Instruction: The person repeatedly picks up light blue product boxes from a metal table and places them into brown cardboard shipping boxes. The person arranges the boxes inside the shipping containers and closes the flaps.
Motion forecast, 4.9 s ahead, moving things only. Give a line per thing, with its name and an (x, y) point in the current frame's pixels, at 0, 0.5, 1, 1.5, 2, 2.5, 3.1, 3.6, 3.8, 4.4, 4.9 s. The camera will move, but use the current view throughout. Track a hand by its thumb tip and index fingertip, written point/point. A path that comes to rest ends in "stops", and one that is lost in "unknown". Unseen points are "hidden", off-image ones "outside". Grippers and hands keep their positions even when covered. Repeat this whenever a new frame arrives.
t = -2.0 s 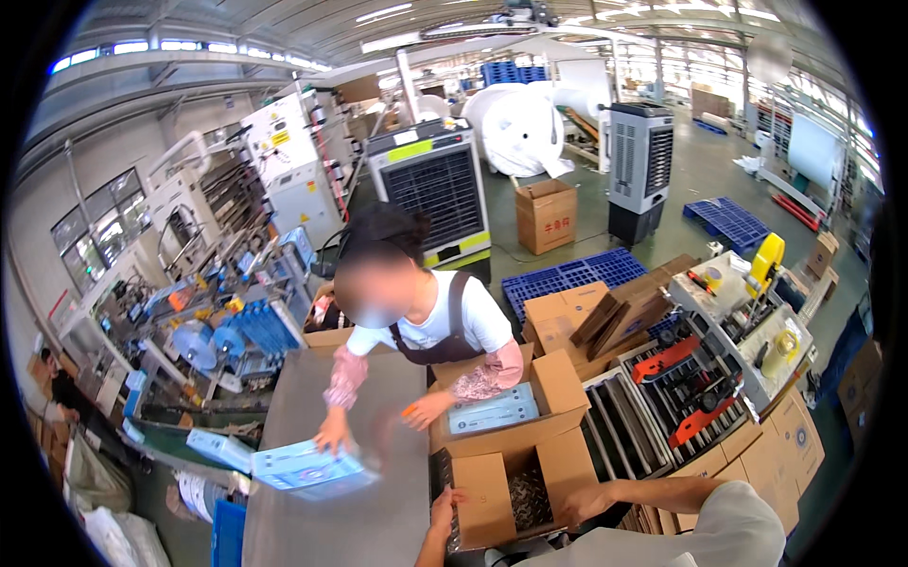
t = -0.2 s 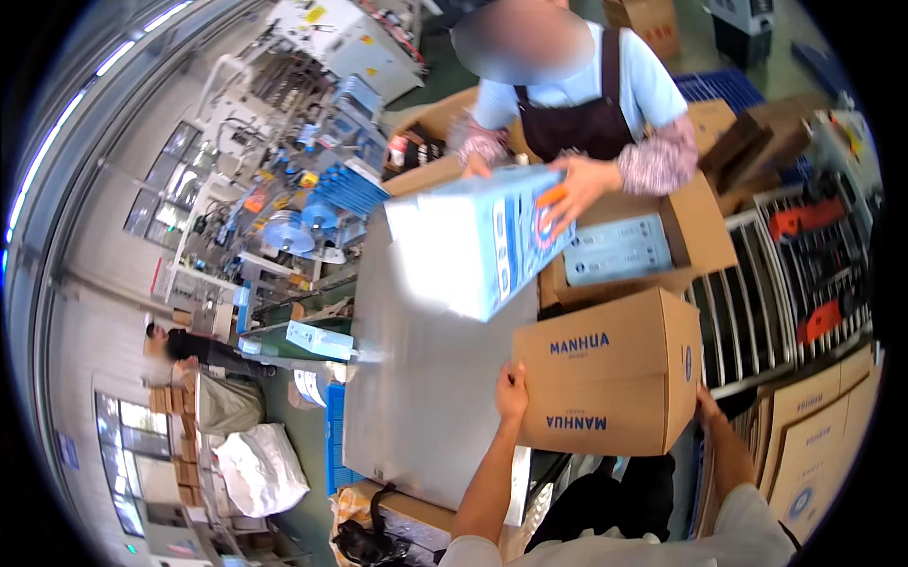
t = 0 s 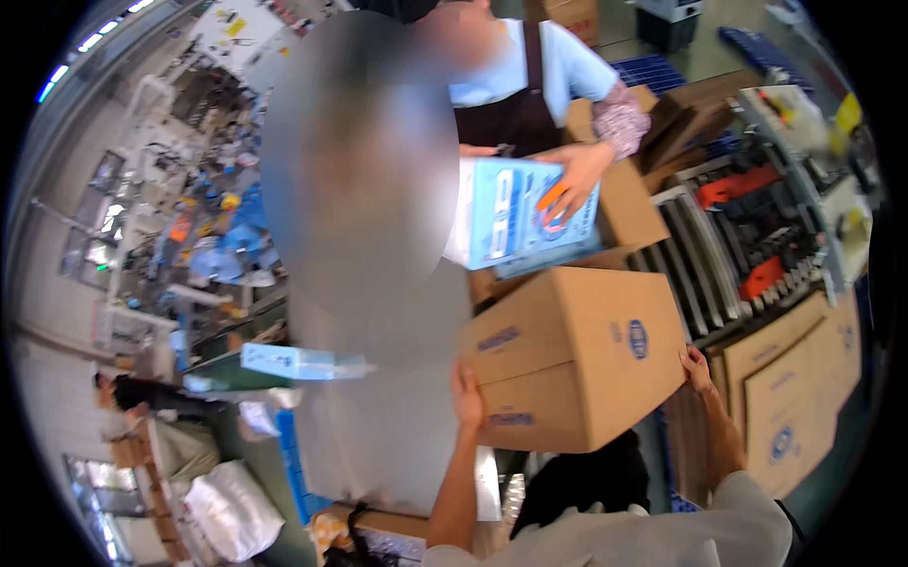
brown cardboard shipping box: (575, 357) (640, 331) (640, 342) (572, 365) (552, 376) stops
light blue tissue pack: hidden hidden (266, 357) (266, 357) (266, 357) (287, 402) (429, 400) (561, 398) stops
light blue tissue pack: hidden hidden hidden hidden (203, 409) (203, 409) (203, 409) (203, 409) (203, 409) (313, 422) (431, 394)
left hand: (475, 369)/(465, 360) (566, 395)/(568, 379) (587, 398)/(554, 381) (515, 401)/(494, 382) (521, 388)/(501, 374) (527, 380)/(507, 367) (523, 395)/(502, 377) (518, 392)/(499, 376) (522, 389)/(504, 374) (525, 379)/(505, 368) (522, 387)/(505, 373)
right hand: (684, 357)/(682, 351) (604, 436)/(599, 423) (726, 330)/(726, 306) (655, 371)/(665, 335) (521, 378)/(521, 366) (381, 360)/(348, 340) (519, 382)/(474, 351) (583, 399)/(558, 382) (514, 359)/(504, 357) (412, 360)/(371, 337) (543, 378)/(497, 340)

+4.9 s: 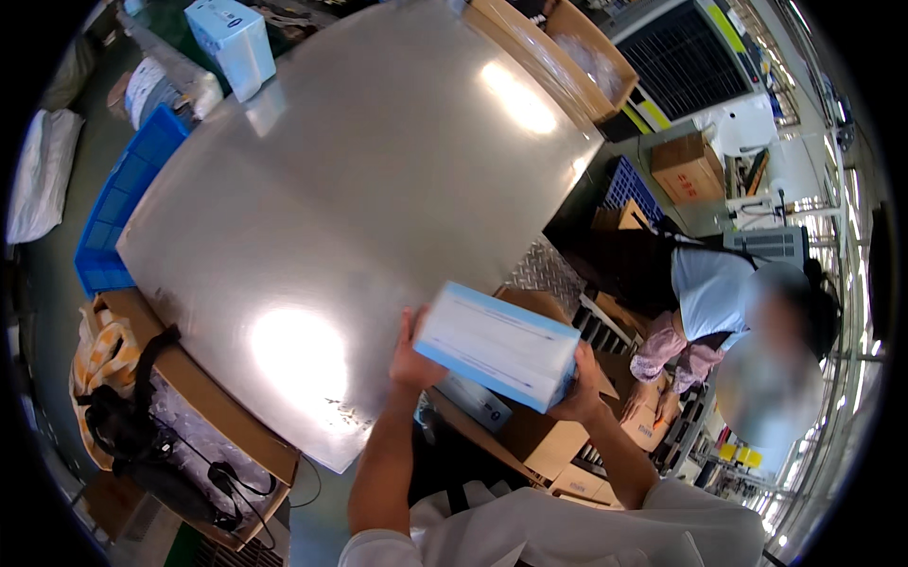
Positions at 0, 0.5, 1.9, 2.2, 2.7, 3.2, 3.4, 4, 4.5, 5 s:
light blue tissue pack: (497, 347) (495, 377) (487, 375) stops
light blue tissue pack: (230, 45) (230, 45) (529, 353) (516, 343) (508, 348) stops
light blue tissue pack: hidden hidden (298, 97) (298, 97) (298, 97) (298, 97) (298, 97) (298, 97) (352, 133) (428, 197)
light blue tissue pack: hidden hidden hidden hidden hidden (217, 31) (217, 31) (217, 31) (259, 33) (301, 183)
small clear plastic packet: hidden hidden hidden hidden hidden (188, 406) (179, 437) (388, 303) hidden hidden
left hand: (452, 355)/(449, 327) (452, 355)/(453, 326) (438, 358)/(437, 328) (434, 357)/(434, 329) (395, 342)/(391, 323) (202, 400)/(177, 407) (182, 436)/(175, 434) (392, 343)/(377, 307) (312, 49)/(294, 39) (336, 311)/(327, 289)
right hand: (527, 392)/(563, 343) (487, 376)/(475, 351) (535, 394)/(557, 367) (484, 357)/(482, 322) (513, 375)/(507, 361) (479, 376)/(467, 371) (477, 384)/(470, 377) (512, 354)/(520, 340) (384, 221)/(397, 152) (416, 255)/(441, 217)

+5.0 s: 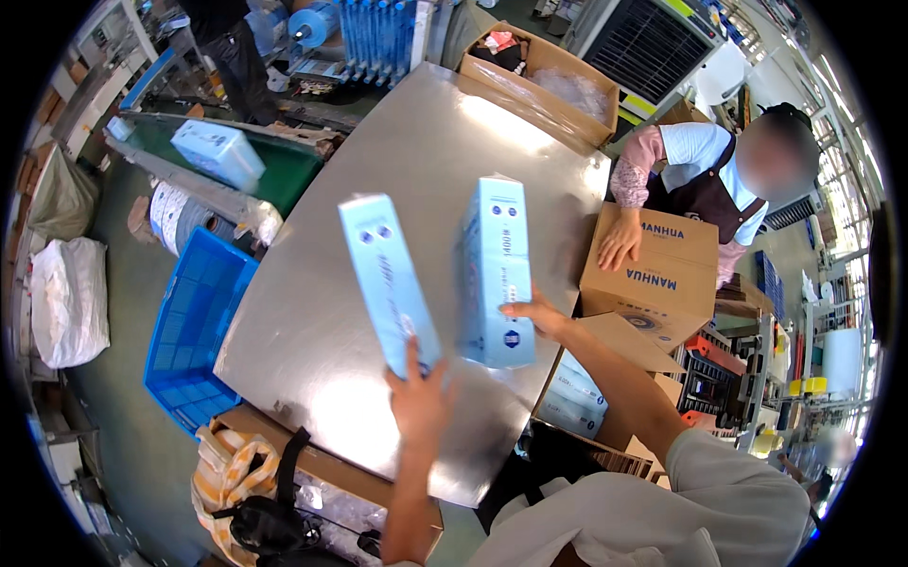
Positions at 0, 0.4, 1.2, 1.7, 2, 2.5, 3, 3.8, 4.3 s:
brown cardboard shipping box: (607, 390) (607, 390) (607, 390) (607, 390) (607, 390) (607, 390) (607, 390) (596, 401) (656, 402)
light blue tissue pack: (497, 269) (405, 400) (415, 401) (431, 428) (427, 400) (610, 385) (594, 397) (571, 395) (571, 395)
light blue tissue pack: (387, 283) (379, 446) (393, 447) (408, 478) (389, 525) (580, 449) (584, 429) (565, 426) (565, 426)
light blue tissue pack: (217, 153) (217, 153) (428, 355) (459, 376) (510, 312) (657, 339) (610, 361) (578, 360) (578, 360)
left hand: (452, 379)/(440, 364) (474, 491)/(462, 475) (401, 452)/(379, 443) (418, 486)/(403, 469) (503, 512)/(461, 496) (616, 460)/(597, 447) (579, 429)/(600, 382) (542, 389)/(540, 349) (554, 401)/(551, 403)
right hand: (501, 317)/(506, 279) (439, 410)/(414, 371) (447, 356)/(433, 312) (453, 387)/(424, 349) (576, 380)/(528, 331) (682, 369)/(657, 336) (603, 423)/(608, 389) (641, 421)/(636, 422) (684, 416)/(685, 410)

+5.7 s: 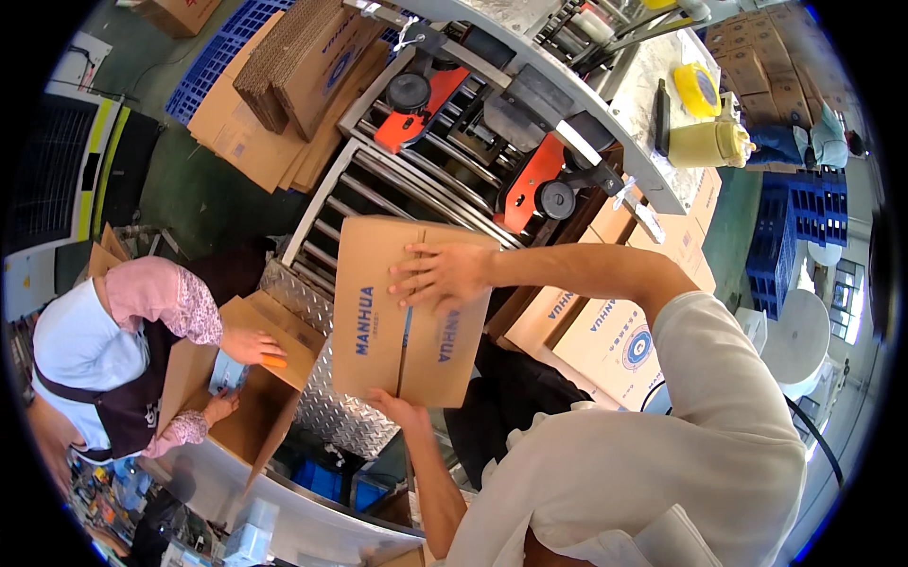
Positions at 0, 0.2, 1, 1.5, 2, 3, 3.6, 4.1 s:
brown cardboard shipping box: (411, 312) (413, 262) (497, 174) (497, 174) (497, 174) hidden hidden hidden
brown cardboard shipping box: (638, 319) (638, 319) (638, 319) (648, 322) (670, 485) (391, 514) (375, 527) (374, 479)
left hand: (364, 387)/(359, 374) (341, 336)/(337, 330) (425, 354)/(425, 353) (422, 431)/(417, 424) (433, 440)/(410, 429) (417, 531)/(402, 520) (332, 528)/(332, 519) (328, 469)/(324, 446)
right hand: (441, 317)/(402, 304) (442, 271)/(407, 249) (539, 337)/(557, 296) (547, 353)/(535, 340) (599, 476)/(580, 481) (363, 428)/(350, 373) (413, 434)/(372, 409) (433, 469)/(413, 444)

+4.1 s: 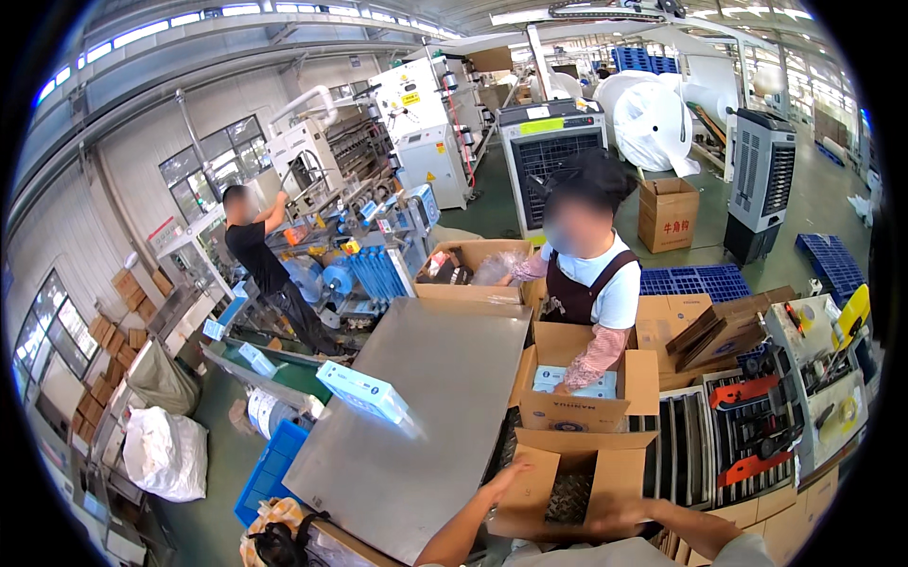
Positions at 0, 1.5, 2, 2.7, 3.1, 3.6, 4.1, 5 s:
brown cardboard shipping box: (570, 485) (582, 484) (620, 461) (608, 492) (542, 487) (558, 483) stops
light blue tissue pack: hidden hidden hidden hidden (260, 355) (260, 355) (260, 355) (406, 426)
left hand: (525, 464)/(532, 461) (484, 475)/(486, 471) (553, 501)/(558, 497) (539, 518)/(524, 498) (480, 498)/(470, 482) (509, 493)/(506, 491) (519, 485)/(516, 482) (511, 487)/(507, 485)
right hand: (598, 521)/(595, 508) (669, 506)/(673, 498) (555, 531)/(555, 516) (685, 503)/(688, 485) (593, 521)/(615, 500) (602, 507)/(613, 505) (366, 436)/(359, 426) (441, 446)/(422, 411)

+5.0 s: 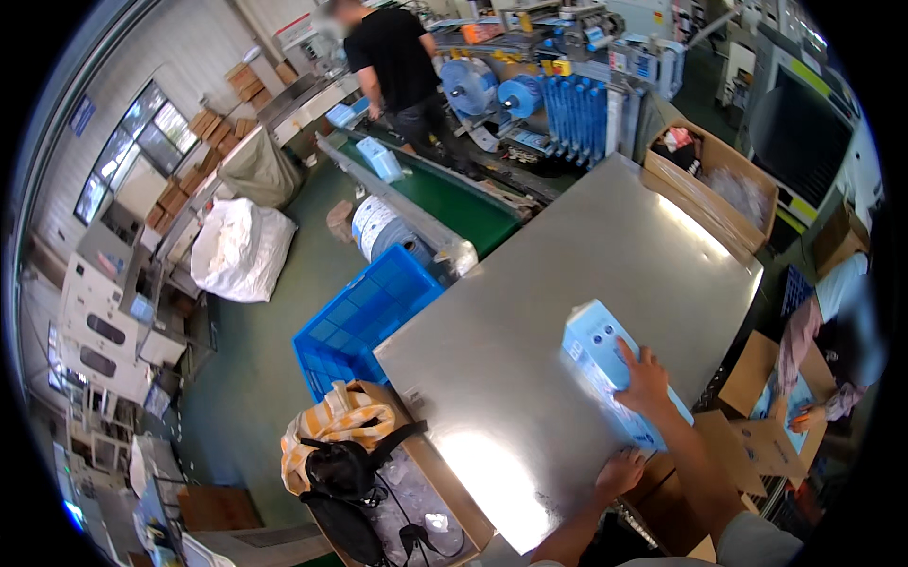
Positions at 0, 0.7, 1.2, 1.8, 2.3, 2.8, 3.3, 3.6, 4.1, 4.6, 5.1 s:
light blue tissue pack: (624, 376) (661, 496) (654, 506) stops
light blue tissue pack: (377, 159) (377, 159) (377, 159) (614, 360) (702, 460) (671, 484) stops
light blue tissue pack: hidden hidden (443, 206) (443, 206) (443, 206) (443, 206) (536, 290) (526, 330) (622, 394) (719, 476) (700, 472)
small clear plastic packet: hidden hidden hidden hidden hidden hidden hidden (417, 504) (435, 522) hidden hidden
left hand: (639, 466)/(637, 461) (625, 468)/(622, 462) (638, 472)/(635, 467) (638, 471)/(635, 465) (627, 471)/(627, 463) (638, 468)/(632, 463) (582, 465)/(581, 466) (416, 502)/(420, 510) (440, 519)/(446, 521) (647, 523)/(641, 519) (631, 522)/(626, 517)
right hand: (621, 399)/(625, 342) (644, 519)/(650, 489) (631, 356)/(630, 329) (643, 413)/(645, 356) (699, 504)/(724, 472) (670, 481)/(665, 464) (590, 283)/(598, 247) (613, 339)/(619, 286) (651, 408)/(656, 348) (696, 508)/(708, 479) (675, 481)/(676, 456)

